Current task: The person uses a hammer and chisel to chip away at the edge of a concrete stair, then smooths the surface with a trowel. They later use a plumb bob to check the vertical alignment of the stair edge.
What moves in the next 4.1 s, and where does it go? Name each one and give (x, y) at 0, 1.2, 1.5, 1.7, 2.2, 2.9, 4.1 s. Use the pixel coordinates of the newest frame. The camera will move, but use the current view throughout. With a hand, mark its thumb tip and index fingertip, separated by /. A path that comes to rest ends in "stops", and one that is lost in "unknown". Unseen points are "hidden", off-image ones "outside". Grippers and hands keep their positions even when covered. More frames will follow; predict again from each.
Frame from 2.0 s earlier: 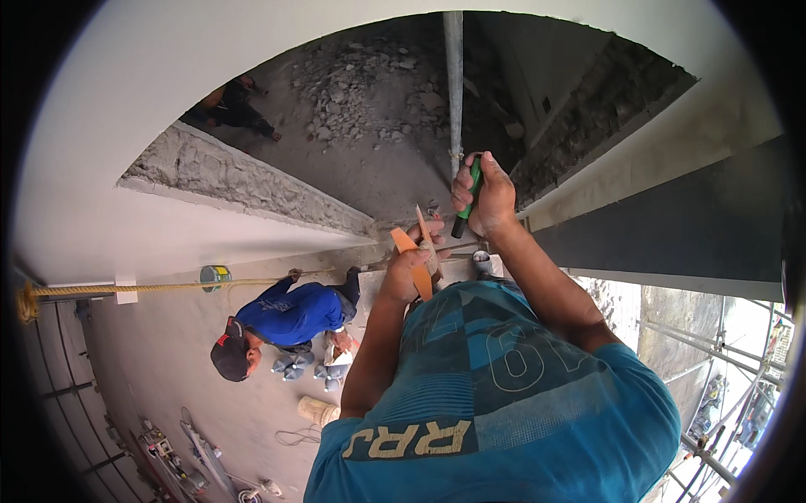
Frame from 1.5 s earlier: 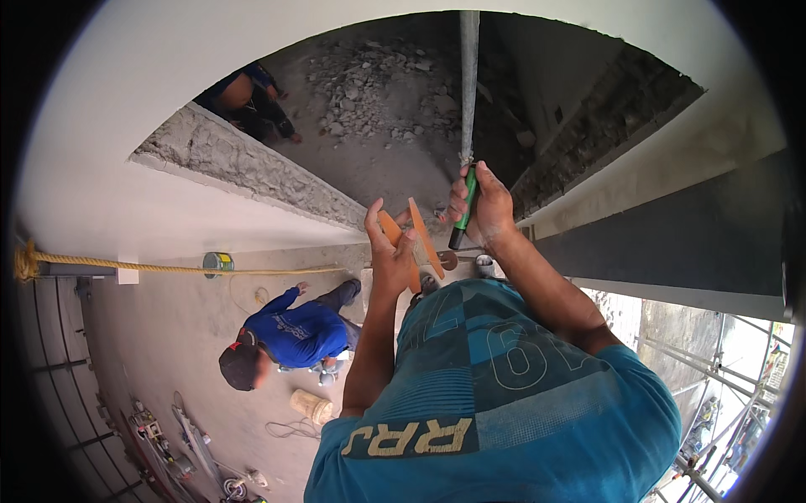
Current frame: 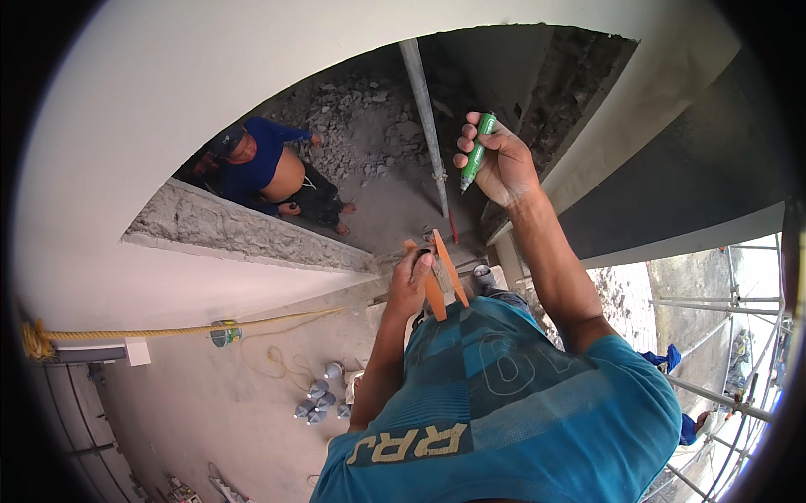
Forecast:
green marker with black cap: (476, 151) (472, 256) (483, 259) (487, 258) (491, 257) (516, 223) (552, 220)
orange string winder: (438, 277) (445, 292) (445, 290) (446, 290) (459, 258) (480, 202) (426, 186)
left hand: (428, 257)/(432, 257) (473, 266)/(463, 258) (475, 265)/(467, 258) (478, 271)/(472, 259) (486, 269)/(478, 252) (480, 201)/(483, 183) (411, 178)/(410, 180)
right hand: (485, 129)/(473, 115) (491, 249)/(487, 244) (500, 252)/(495, 248) (504, 254)/(497, 250) (507, 257)/(504, 253) (502, 234)/(495, 228) (538, 233)/(537, 232)

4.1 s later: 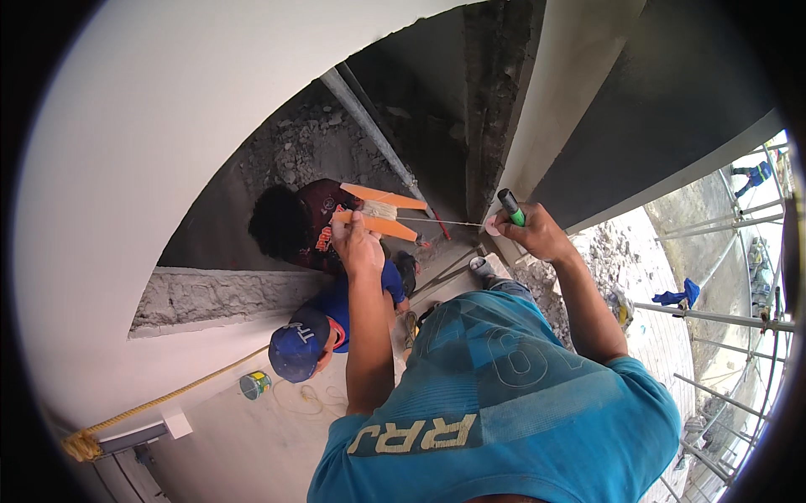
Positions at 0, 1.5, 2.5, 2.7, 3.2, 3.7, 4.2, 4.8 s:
green marker with black cap: (514, 211) (494, 210) (473, 210) (472, 212) (472, 220) (493, 201) (519, 212) (500, 202)
orange string winder: (379, 213) (434, 255) (441, 281) (440, 282) (412, 273) (412, 270) (393, 227) (398, 222)
small metal plumb bob: (492, 225) (465, 248) (454, 288) (452, 296) (440, 270) (466, 259) (490, 245) (491, 249)
left hand: (363, 210)/(362, 211) (437, 262)/(432, 254) (449, 277)/(444, 283) (449, 280)/(443, 285) (418, 278)/(406, 271) (404, 247)/(407, 255) (360, 201)/(381, 206) (366, 188)/(383, 195)
right hand: (502, 229)/(502, 227) (488, 230)/(491, 231) (471, 229)/(475, 230) (469, 231)/(474, 231) (473, 242)/(479, 243) (487, 227)/(490, 228) (509, 235)/(508, 235) (488, 223)/(491, 223)

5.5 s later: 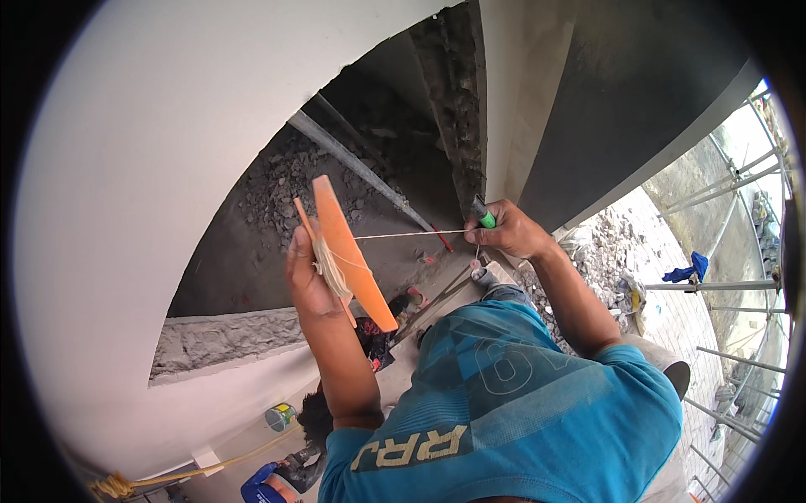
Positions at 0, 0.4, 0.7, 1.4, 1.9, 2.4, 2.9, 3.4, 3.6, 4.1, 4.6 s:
green marker with black cap: (485, 216) (511, 217) (489, 175) (492, 129) (474, 144) (474, 146) (561, 118) (578, 82) (594, 134) (610, 97) (576, 94)
orange string winder: (338, 258) (291, 216) (351, 204) (394, 240) (339, 221) (305, 125) (277, 100) (495, 179) (409, 59) (559, 65) (507, 131)
small metal plumb bob: (475, 264) (481, 262) (485, 258) (493, 247) (493, 244) (511, 239) (542, 217) hidden hidden hidden hidden
left hand: (294, 243)/(321, 235) (266, 220)/(273, 217) (299, 164)/(334, 172) (381, 173)/(365, 205) (288, 180)/(318, 179) (197, 150)/(256, 135) (260, 69)/(259, 86) (514, 125)/(477, 138) (394, 26)/(378, 48) outside (545, 101)/(512, 113)
right hand: (468, 238)/(472, 235) (489, 239)/(489, 234) (472, 202)/(476, 199) (471, 160)/(475, 158) (456, 173)/(459, 170) (462, 179)/(464, 173) (536, 150)/(534, 141) (559, 103)/(560, 105) (565, 150)/(565, 144) (597, 116)/(570, 80) (552, 115)/(544, 119)

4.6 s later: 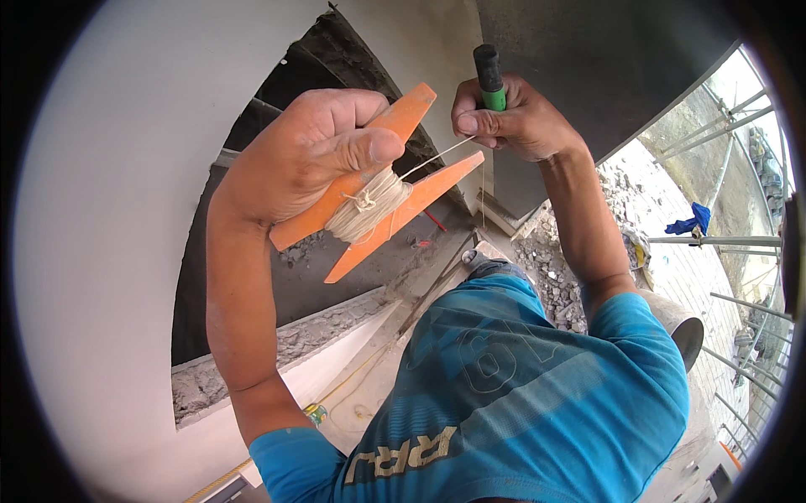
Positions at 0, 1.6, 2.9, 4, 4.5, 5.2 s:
green marker with black cap: (492, 88) (486, 9) hidden hidden hidden outside
orange string winder: (370, 201) hidden hidden hidden hidden (66, 96)
right hand: (458, 131)/(457, 131) (428, 43)/(424, 46) unknown

